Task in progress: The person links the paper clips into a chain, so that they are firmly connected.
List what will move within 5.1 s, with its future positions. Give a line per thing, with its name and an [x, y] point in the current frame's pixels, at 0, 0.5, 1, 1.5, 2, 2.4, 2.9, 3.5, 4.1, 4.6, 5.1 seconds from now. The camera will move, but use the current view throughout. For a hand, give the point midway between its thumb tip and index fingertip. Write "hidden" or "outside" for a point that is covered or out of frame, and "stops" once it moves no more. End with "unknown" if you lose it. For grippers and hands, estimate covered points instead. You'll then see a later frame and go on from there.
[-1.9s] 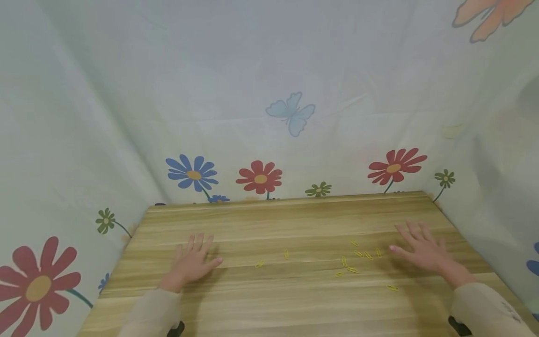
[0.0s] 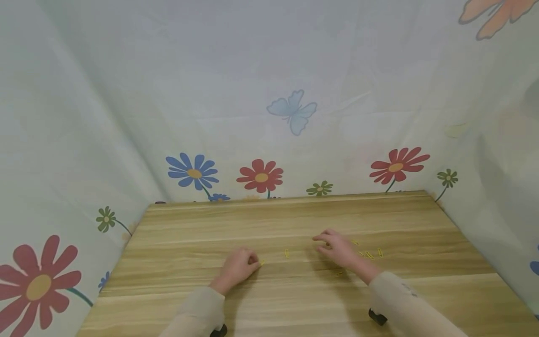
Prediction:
yellow paper clip: [262, 264] [262, 264] [262, 264] [262, 264] [261, 263] [259, 261] [260, 261] [264, 255] [278, 252] [284, 254] [286, 256]
left hand: [254, 261] [255, 262] [255, 263] [255, 263] [254, 261] [252, 259] [253, 258] [256, 255] [270, 254] [276, 254] [277, 257]
right hand: [308, 242] [295, 246] [284, 246] [281, 247] [281, 249] [281, 250] [284, 251] [289, 251] stops

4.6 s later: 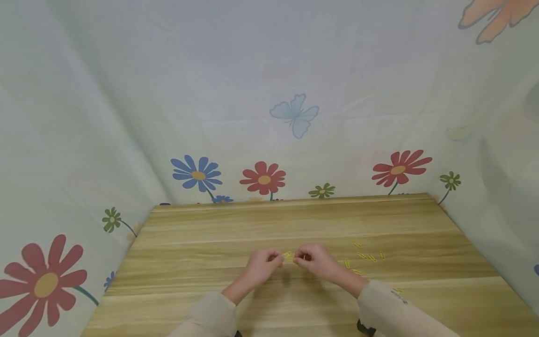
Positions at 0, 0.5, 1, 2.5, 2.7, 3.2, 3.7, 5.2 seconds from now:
yellow paper clip: [286, 255] [288, 257] [289, 262] [294, 276] [294, 276] hidden hidden hidden
yellow paper clip: [291, 259] [293, 257] [298, 258] [299, 272] [299, 273] [299, 276] [301, 282] [292, 275]
left hand: [278, 255] [279, 258] [280, 264] [287, 273] [290, 276] [290, 276] [291, 282] [283, 274]
right hand: [289, 258] [291, 257] [296, 257] [295, 271] [295, 271] [296, 275] [298, 279] [339, 256]

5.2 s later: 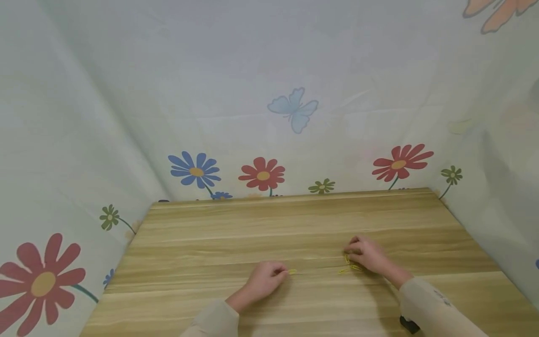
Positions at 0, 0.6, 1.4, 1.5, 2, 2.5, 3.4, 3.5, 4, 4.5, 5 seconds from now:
yellow paper clip: [292, 271] [293, 272] [292, 272] [292, 271] [292, 264] [297, 259] [302, 256] [302, 257] [301, 258] [300, 260] [300, 263]
yellow paper clip: [347, 257] [347, 257] [345, 256] [344, 254] [335, 247] [322, 248] [307, 255] stops
left hand: [283, 271] [283, 271] [284, 271] [284, 270] [285, 264] [287, 258] [293, 255] [294, 256] [293, 257] [290, 260] [292, 262]
right hand: [339, 251] [339, 253] [339, 253] [339, 251] [331, 246] [320, 247] [306, 255] [305, 256] [302, 258] [307, 258] [307, 257]

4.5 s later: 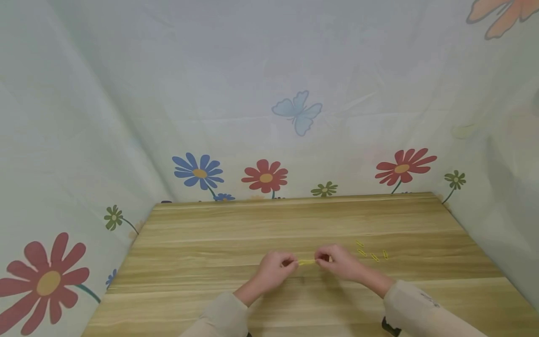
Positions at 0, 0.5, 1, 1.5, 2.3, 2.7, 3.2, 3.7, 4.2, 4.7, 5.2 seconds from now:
yellow paper clip: [346, 275] [346, 275] [346, 275] [346, 275] [346, 275] [346, 275] [346, 275] [346, 275] [346, 274] [345, 274] [327, 257]
right hand: [309, 260] [309, 260] [307, 260] [306, 262] [311, 261] [328, 253] [338, 263] [340, 271] stops

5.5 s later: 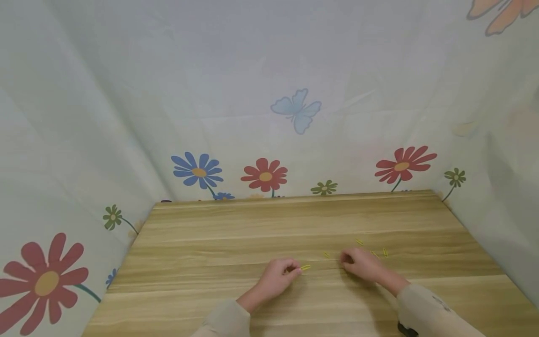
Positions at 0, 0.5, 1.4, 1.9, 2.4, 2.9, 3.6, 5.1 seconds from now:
yellow paper clip: [326, 255] [326, 255] [327, 253] [323, 253] [315, 261] [311, 262] [312, 264] [315, 262]
right hand: [335, 261] [323, 254] [323, 252] [320, 254] [313, 262] [310, 264] [310, 267] [313, 261]

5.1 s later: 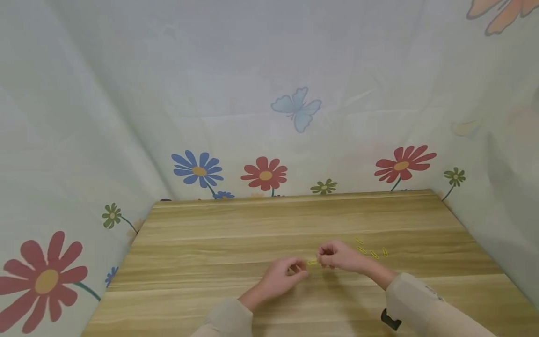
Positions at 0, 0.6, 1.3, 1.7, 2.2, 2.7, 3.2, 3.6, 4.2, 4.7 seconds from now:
yellow paper clip: hidden hidden hidden [358, 268] [358, 268] [358, 268] [358, 268] [355, 268] [346, 262] [335, 260]
right hand: [312, 259] [315, 262] [316, 264] [329, 254] [349, 257] [354, 264] [354, 266] [353, 266] [343, 259] [331, 255]

